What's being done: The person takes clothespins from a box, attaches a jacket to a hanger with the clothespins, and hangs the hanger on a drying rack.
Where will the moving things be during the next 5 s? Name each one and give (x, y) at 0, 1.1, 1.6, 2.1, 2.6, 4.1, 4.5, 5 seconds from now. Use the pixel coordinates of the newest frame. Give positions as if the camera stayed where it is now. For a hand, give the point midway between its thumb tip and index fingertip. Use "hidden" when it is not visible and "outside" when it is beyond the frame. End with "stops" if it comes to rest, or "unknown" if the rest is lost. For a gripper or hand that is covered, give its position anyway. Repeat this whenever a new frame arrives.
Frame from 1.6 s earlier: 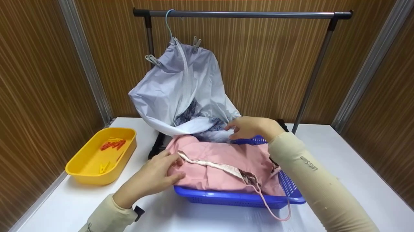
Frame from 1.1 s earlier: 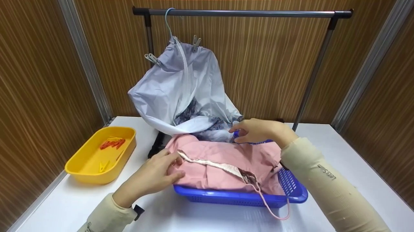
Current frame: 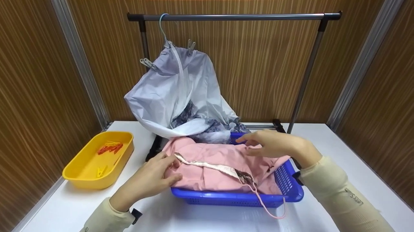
left hand: (184, 171) (195, 178) (198, 181) (198, 184) (197, 184) (191, 172) (192, 172) (190, 168)
right hand: (244, 147) (270, 172) (272, 180) (269, 178) (269, 177) (272, 165) (270, 165) (269, 163)

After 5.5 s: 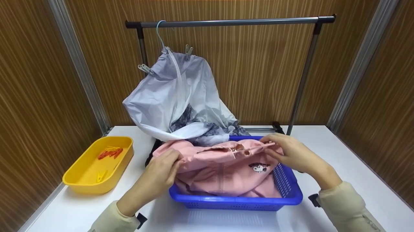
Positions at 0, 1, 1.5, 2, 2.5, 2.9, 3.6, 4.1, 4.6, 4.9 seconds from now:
pink jacket on a pink hanger: (221, 167) (223, 164) (223, 161) (223, 159) (224, 158) (225, 159) (222, 160) stops
left hand: (187, 161) (183, 147) (180, 141) (176, 137) (175, 138) (177, 140) (176, 141) (175, 138) (171, 137) (162, 135)
right hand: (265, 147) (265, 138) (266, 131) (268, 128) (272, 129) (273, 130) (278, 139) (273, 142) stops

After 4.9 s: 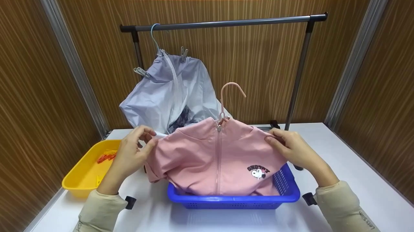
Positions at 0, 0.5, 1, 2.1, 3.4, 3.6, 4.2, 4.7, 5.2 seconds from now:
yellow clothespin: (99, 180) (99, 180) (99, 180) (99, 180) (99, 180) (99, 180) (101, 178) (101, 177) (101, 165)
left hand: (159, 137) (151, 135) (129, 139) (99, 156) (108, 178) (106, 180) (105, 179) (108, 177) (110, 163)

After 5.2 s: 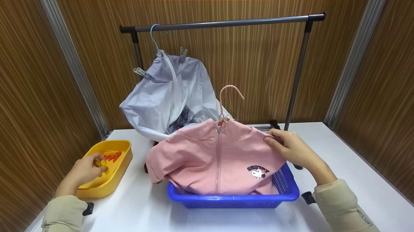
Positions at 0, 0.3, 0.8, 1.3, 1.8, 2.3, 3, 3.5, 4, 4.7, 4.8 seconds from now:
yellow clothespin: (102, 166) (106, 156) (113, 150) (120, 149) (124, 147) (130, 146) (138, 145) (147, 145) (157, 140) (169, 134) (170, 134)
left hand: (110, 164) (114, 152) (119, 148) (123, 149) (127, 148) (132, 147) (138, 146) (147, 148) (157, 143) (168, 135) (169, 135)

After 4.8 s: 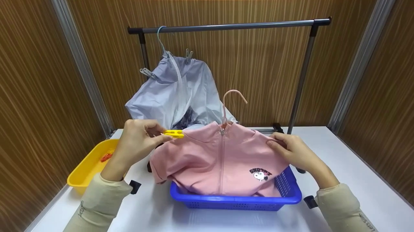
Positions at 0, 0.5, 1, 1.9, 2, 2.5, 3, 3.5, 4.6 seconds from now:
yellow clothespin: (174, 134) (178, 134) (183, 133) (185, 132) (184, 132) (182, 132) (181, 135) (180, 138) (184, 138)
left hand: (173, 136) (177, 135) (182, 133) (185, 133) (184, 133) (180, 132) (179, 134) (178, 137) (186, 138)

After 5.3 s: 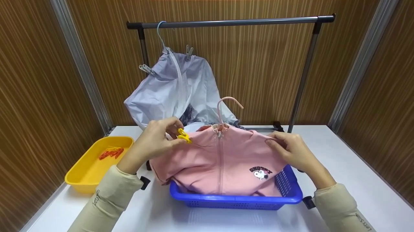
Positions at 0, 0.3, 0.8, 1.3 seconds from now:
left hand: (187, 136) (183, 135) (163, 136) (124, 135)

